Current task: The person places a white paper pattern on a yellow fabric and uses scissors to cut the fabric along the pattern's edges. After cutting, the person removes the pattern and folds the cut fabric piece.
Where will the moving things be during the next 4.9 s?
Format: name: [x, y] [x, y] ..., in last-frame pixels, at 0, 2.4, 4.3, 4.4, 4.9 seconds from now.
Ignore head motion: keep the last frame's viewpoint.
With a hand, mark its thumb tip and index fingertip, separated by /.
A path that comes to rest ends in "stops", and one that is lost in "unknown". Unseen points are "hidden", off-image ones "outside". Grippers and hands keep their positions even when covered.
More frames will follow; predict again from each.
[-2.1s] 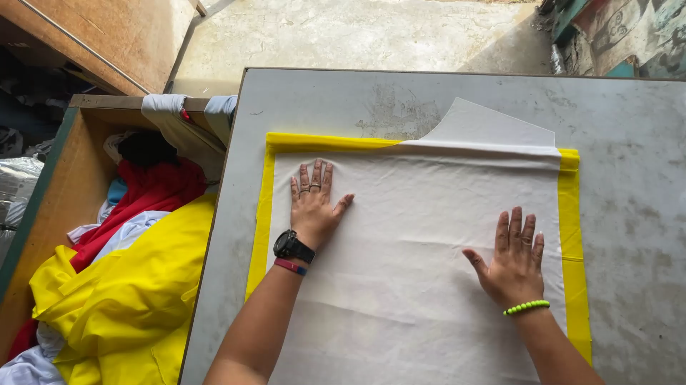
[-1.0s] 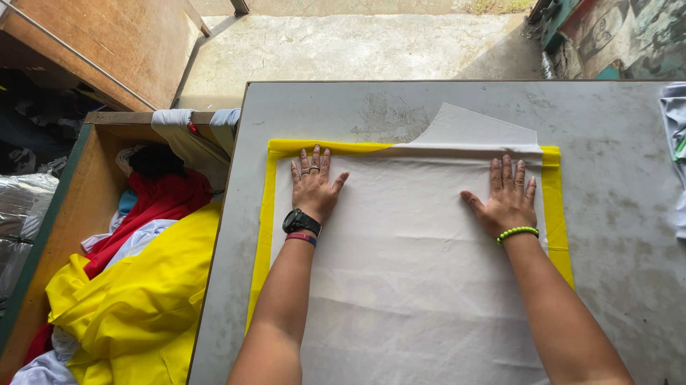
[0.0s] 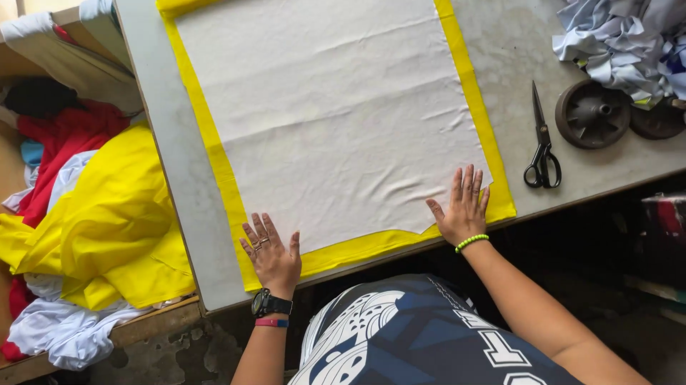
white pattern piece with yellow print: [338, 107] [360, 79] [370, 104] stops
left hand: [297, 234]/[265, 214] [297, 242]/[297, 241] [278, 247]/[268, 248] [276, 256]/[267, 254] [277, 257]/[271, 257]

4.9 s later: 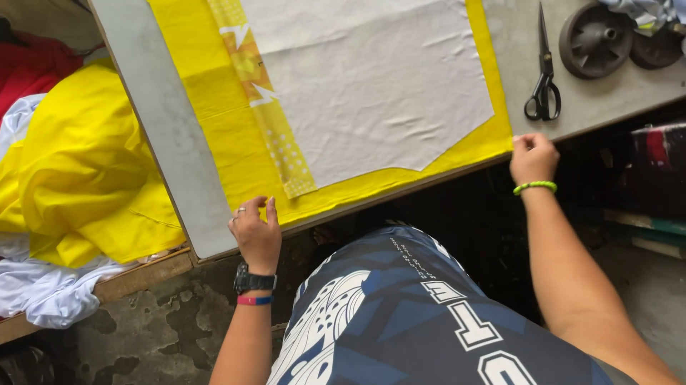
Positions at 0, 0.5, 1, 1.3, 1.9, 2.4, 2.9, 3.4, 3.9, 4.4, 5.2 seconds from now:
black-handled scissors: [544, 71] [544, 71] [544, 71] [544, 71] [544, 71] [544, 71] [544, 71] [538, 73] [537, 95] [536, 131] [432, 252]
white pattern piece with yellow print: [364, 48] [364, 48] [372, 15] [371, 2] outside [355, 72] stops
left hand: [272, 200]/[265, 201] [287, 181]/[275, 187] [291, 187]/[286, 191] [292, 183]/[289, 187] [285, 185]/[280, 188] [295, 182]/[265, 161] [308, 204]/[284, 173] [294, 169]/[268, 140] [287, 197]/[271, 171] [283, 223]/[279, 195] [282, 210]/[288, 201]
right hand: [515, 135]/[518, 139] [349, 106]/[353, 102] outside outside outside [424, 58]/[439, 36] [468, 140]/[498, 118] [526, 109]/[546, 102] [525, 107]/[544, 92] [544, 115]/[534, 109] [447, 270]/[447, 266]

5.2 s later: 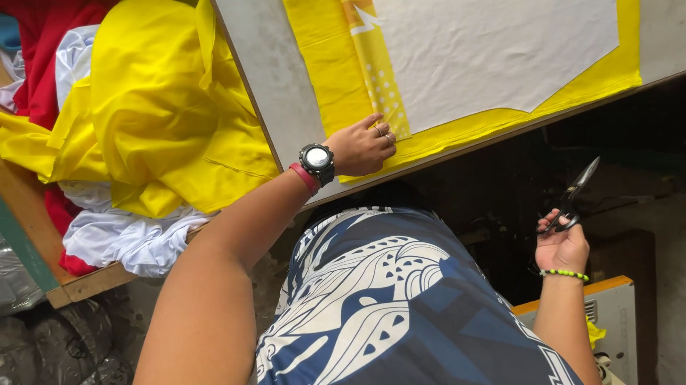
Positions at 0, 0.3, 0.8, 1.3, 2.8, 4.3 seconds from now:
black-handled scissors: [568, 199] [552, 200] [517, 224] [528, 214] [434, 228] [398, 200]
left hand: [389, 156]/[393, 146] [382, 140]/[386, 123] outside outside [366, 178]/[367, 173] [367, 175]/[366, 174]
right hand: [562, 220]/[561, 215] [544, 213]/[546, 211] [502, 222]/[508, 224] [512, 216]/[514, 224] [439, 271]/[441, 264] [395, 244]/[401, 234]

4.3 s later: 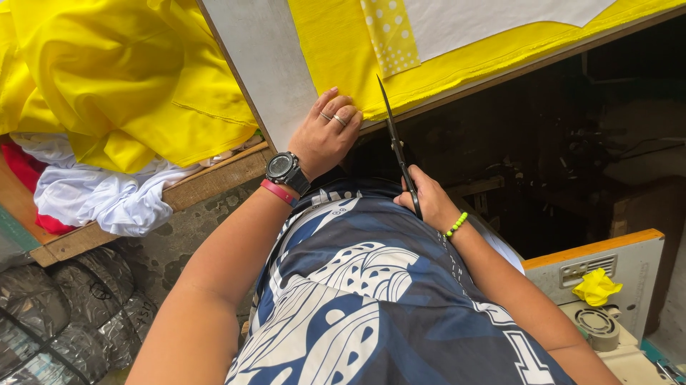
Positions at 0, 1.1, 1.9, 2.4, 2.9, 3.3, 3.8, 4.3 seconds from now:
black-handled scissors: [399, 150] [392, 128] [383, 87] [374, 57] [363, 21] [354, 3] outside outside
yellow fabric strip: hidden hidden [326, 27] [314, 2] outside outside outside outside
right hand: [395, 199]/[403, 188] [392, 179]/[398, 182] [384, 143]/[391, 148] [374, 121]/[381, 125] [369, 90]/[376, 95] [361, 70]/[371, 78] [346, 36]/[360, 44] outside/[350, 2]

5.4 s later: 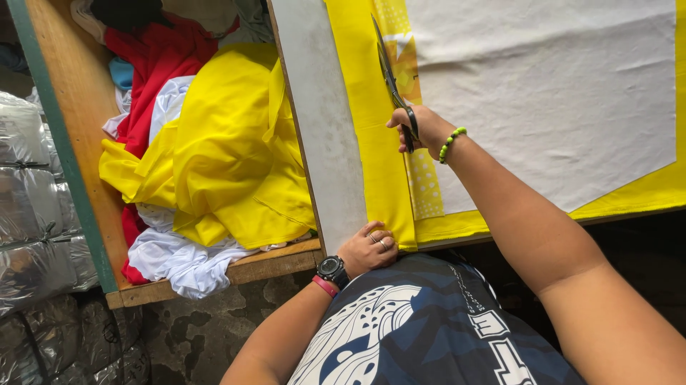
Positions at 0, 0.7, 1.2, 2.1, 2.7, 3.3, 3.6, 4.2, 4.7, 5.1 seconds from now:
black-handled scissors: [392, 83] [383, 43] [374, 22] outside outside outside outside outside outside [455, 19]
left hand: [399, 251]/[394, 250] [397, 249]/[395, 251] [394, 248]/[394, 249] [391, 260]/[398, 248] [392, 254]/[393, 249] [393, 254]/[397, 251] [396, 256]/[401, 251] [396, 255]/[400, 251] [401, 262]/[401, 255] [376, 242]/[385, 226]
right hand: [390, 122]/[396, 125] [375, 83]/[386, 88] [366, 59]/[379, 66] [359, 17]/[371, 25] outside outside outside outside outside [460, 69]/[479, 77]

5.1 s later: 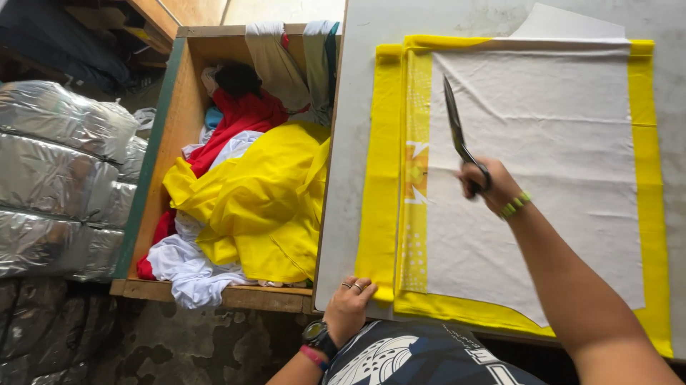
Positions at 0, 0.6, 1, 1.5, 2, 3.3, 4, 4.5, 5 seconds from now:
black-handled scissors: [459, 139] outside [615, 342] [537, 287] [458, 257] outside outside outside outside
yellow fabric strip: [382, 176] [375, 194] [358, 235] outside outside outside stops
left hand: [363, 296]/[375, 284] [404, 213]/[394, 182] [360, 231]/[356, 227] outside outside [660, 358]/[640, 334] [683, 352]/[674, 344] stops
right hand: [458, 172]/[471, 181] outside outside [569, 288]/[548, 314] [470, 270]/[479, 261] outside outside outside outside

